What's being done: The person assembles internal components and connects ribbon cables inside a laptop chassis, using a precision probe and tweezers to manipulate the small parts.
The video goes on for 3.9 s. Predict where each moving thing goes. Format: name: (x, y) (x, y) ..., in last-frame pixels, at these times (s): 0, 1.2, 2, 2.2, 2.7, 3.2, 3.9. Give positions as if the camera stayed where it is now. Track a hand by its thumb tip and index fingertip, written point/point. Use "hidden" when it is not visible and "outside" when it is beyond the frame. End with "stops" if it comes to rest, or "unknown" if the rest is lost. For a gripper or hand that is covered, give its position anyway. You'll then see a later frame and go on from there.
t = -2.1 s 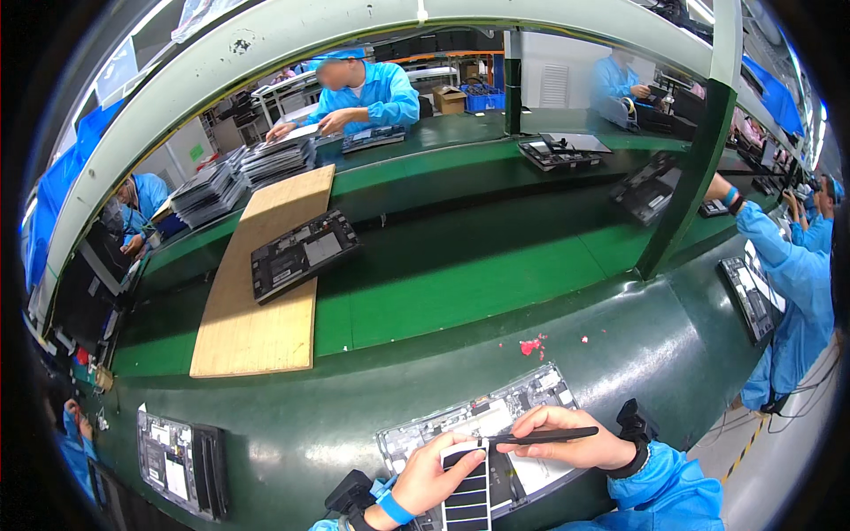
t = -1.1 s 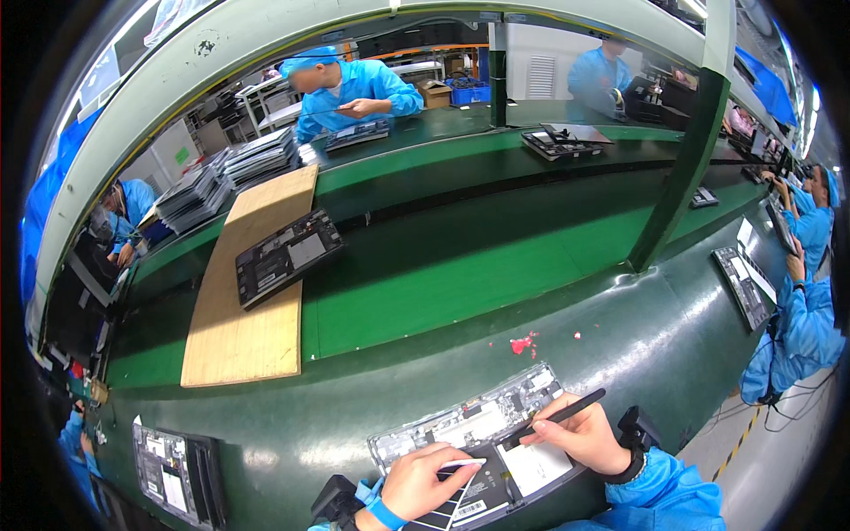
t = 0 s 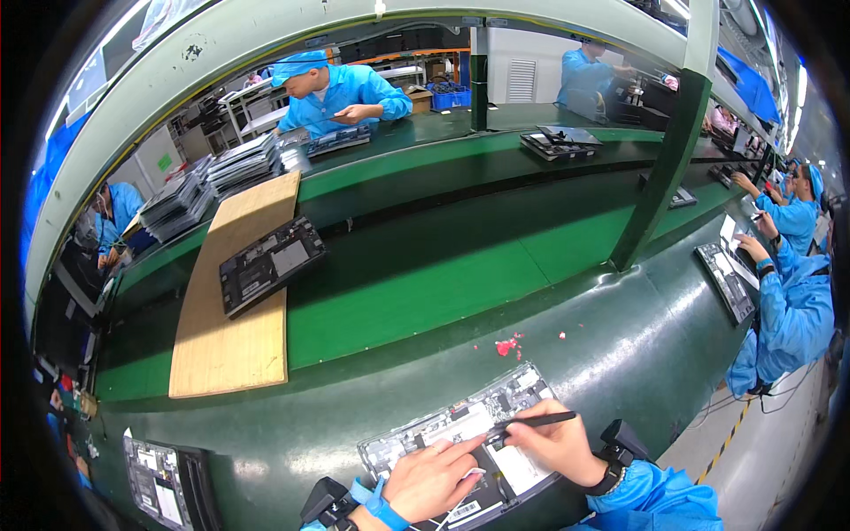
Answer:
black tweezers: (534, 421) (517, 459) (530, 426) (518, 428) (516, 432) (500, 406) (472, 405)
sheet of black tape strips: (436, 518) (464, 501) (459, 500) (458, 502) (455, 501) (425, 496) (418, 495)
left hand: (478, 475)/(472, 466) (463, 465)/(460, 459) (467, 467)/(463, 460) (469, 469)/(461, 465) (470, 469)/(463, 467) (435, 466)/(425, 461) (423, 465)/(418, 460)
right hand: (514, 431)/(518, 421) (484, 463)/(482, 444) (513, 447)/(498, 427) (502, 446)/(490, 432) (500, 449)/(490, 441) (481, 420)/(490, 412) (452, 416)/(464, 410)

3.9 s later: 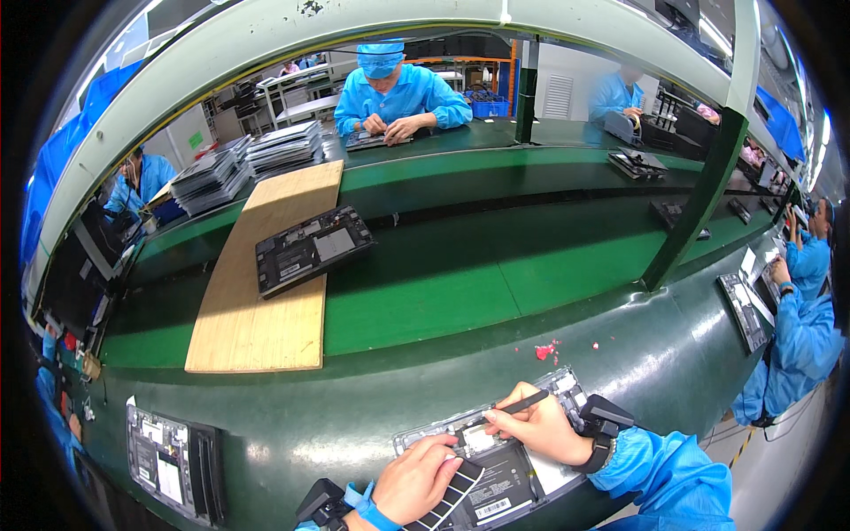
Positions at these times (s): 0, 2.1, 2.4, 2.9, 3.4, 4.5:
black tweezers: (511, 408) (594, 364) (570, 352) (567, 351) (574, 350) (530, 378)
sheet of black tape strips: (449, 494) (523, 492) (514, 477) (516, 475) (520, 479) (489, 499)
left hand: (458, 465)/(452, 459) (541, 464)/(533, 458) (546, 438)/(537, 430) (546, 440)/(536, 433) (542, 446)/(536, 440) (510, 472)/(497, 469)
right hand: (491, 417)/(502, 413) (586, 366)/(582, 370) (563, 359)/(561, 362) (560, 362)/(557, 364) (564, 358)/(558, 357) (514, 389)/(512, 388)

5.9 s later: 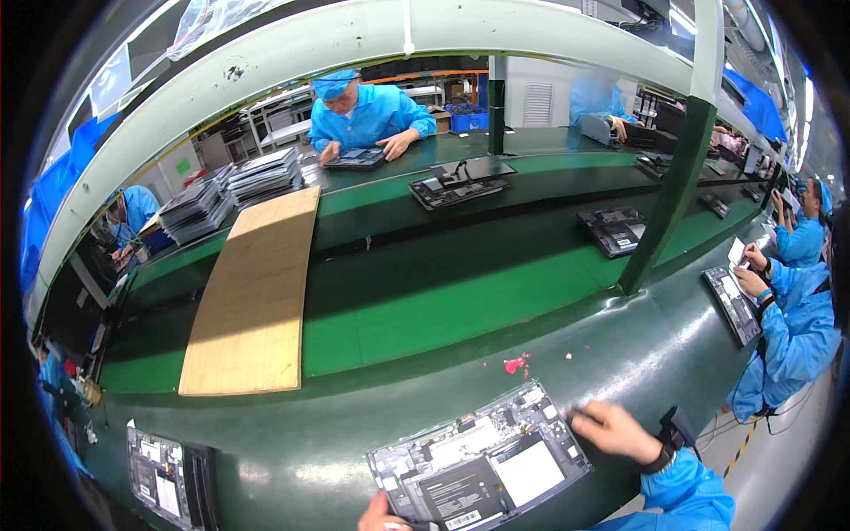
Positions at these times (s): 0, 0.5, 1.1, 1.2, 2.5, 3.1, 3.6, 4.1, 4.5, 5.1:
black tweezers: (584, 416) (482, 339) (400, 307) (472, 395) (518, 432) (513, 437) (528, 453) (525, 447) (526, 450) (529, 381)
sheet of black tape strips: (414, 526) (304, 500) (380, 493) (412, 499) (447, 514) (447, 516) (460, 506) (459, 504) (462, 506) (467, 495)
open laptop chassis: (478, 462) (380, 382) (289, 254) stops
left hand: (403, 525)/(399, 518) (241, 469)/(259, 458) (383, 467)/(380, 444) (415, 472)/(413, 448) (463, 489)/(460, 485) (466, 489)/(460, 483) (466, 480)/(462, 473) (475, 475)/(469, 474) (478, 476)/(471, 474) (498, 463)/(490, 456)
right hand: (574, 425)/(575, 421) (466, 359)/(454, 360) (373, 299)/(387, 328) (452, 393)/(458, 400) (506, 441)/(506, 434) (498, 445)/(504, 439) (518, 463)/(515, 445) (510, 460)/(500, 448) (510, 461)/(502, 452) (520, 390)/(518, 390)

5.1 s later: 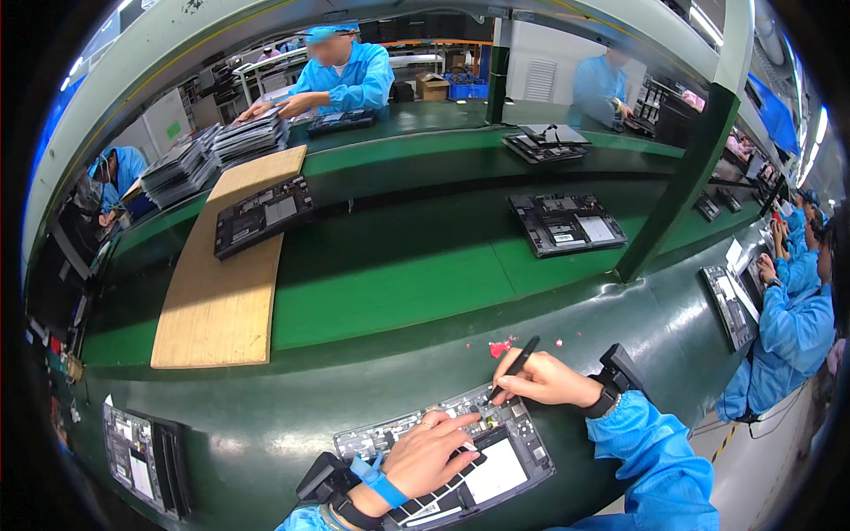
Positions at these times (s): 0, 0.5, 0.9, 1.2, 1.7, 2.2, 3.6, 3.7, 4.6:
black tweezers: (514, 368) (506, 361) (505, 360) (501, 360) (512, 428) (500, 434) (454, 414) (452, 415) (518, 404)
sheet of black tape strips: (441, 489) (446, 486) (445, 485) (448, 478) (436, 492) (427, 500) (371, 500) stops
left hand: (476, 456)/(468, 447) (482, 452)/(470, 443) (481, 451)/(471, 442) (485, 444)/(470, 436) (454, 463)/(453, 450) (444, 468)/(440, 460) (400, 471)/(391, 463) (393, 474)/(386, 463) (400, 470)/(389, 460)
right hand: (504, 377)/(502, 377) (497, 377)/(498, 371) (495, 375)/(497, 374) (493, 377)/(493, 374) (493, 444)/(487, 430) (481, 451)/(474, 439) (435, 423)/(447, 413) (431, 425)/(443, 415) (500, 405)/(508, 398)

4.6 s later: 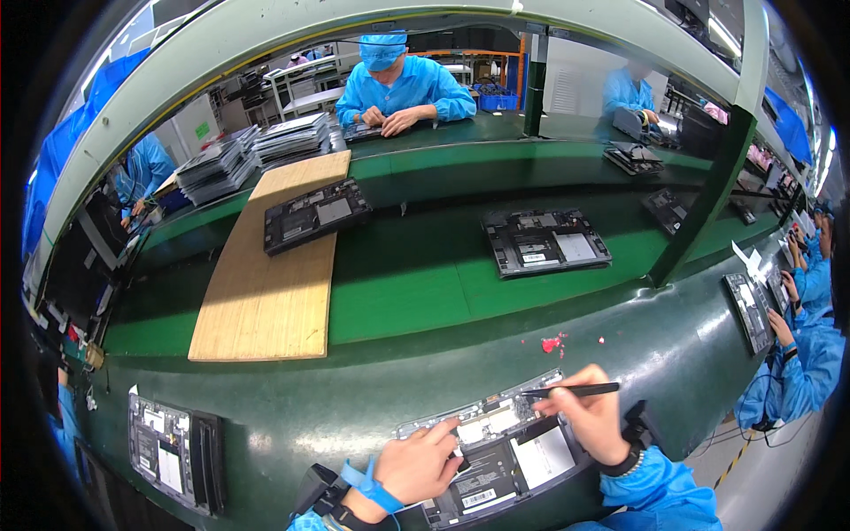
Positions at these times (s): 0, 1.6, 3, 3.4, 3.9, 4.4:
black tweezers: (574, 390) (497, 325) (564, 269) (598, 407) (557, 420) (547, 419)
sheet of black tape strips: (432, 489) (338, 471) (435, 372) (448, 424) (466, 489) (466, 492)
open laptop chassis: (494, 449) (378, 362) (328, 204) stops
open laptop chassis: (546, 242) (546, 242) (491, 284) (485, 440) stops
left hand: (459, 458)/(448, 449) (337, 469)/(337, 467) (431, 344)/(431, 341) (412, 527)/(412, 525) (489, 455)/(483, 438) (492, 460)/(487, 455)
right hand: (558, 392)/(564, 385) (483, 328)/(464, 312) (557, 276)/(559, 286) (589, 408)/(584, 402) (541, 436)/(536, 419) (529, 438)/(521, 425)

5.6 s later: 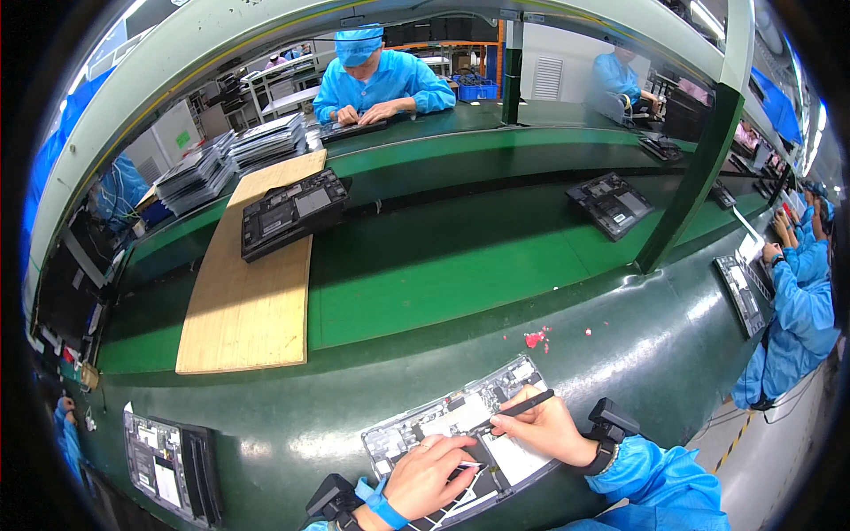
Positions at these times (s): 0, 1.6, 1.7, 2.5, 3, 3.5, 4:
black tweezers: (518, 409) (540, 434) (541, 434) (526, 344) (524, 343) (562, 352) (528, 417)
sheet of black tape strips: (449, 498) (460, 498) (460, 497) (482, 451) (484, 447) (471, 465) (449, 489)
left hand: (473, 471)/(468, 464) (486, 470)/(483, 466) (486, 470)/(483, 466) (507, 434)/(497, 428) (508, 432)/(499, 427) (500, 425)/(493, 417) (476, 459)/(471, 451)
right hand: (497, 423)/(504, 412) (523, 452)/(514, 440) (523, 452)/(515, 440) (519, 361)/(517, 356) (518, 360)/(515, 356) (543, 372)/(536, 362) (512, 438)/(502, 424)

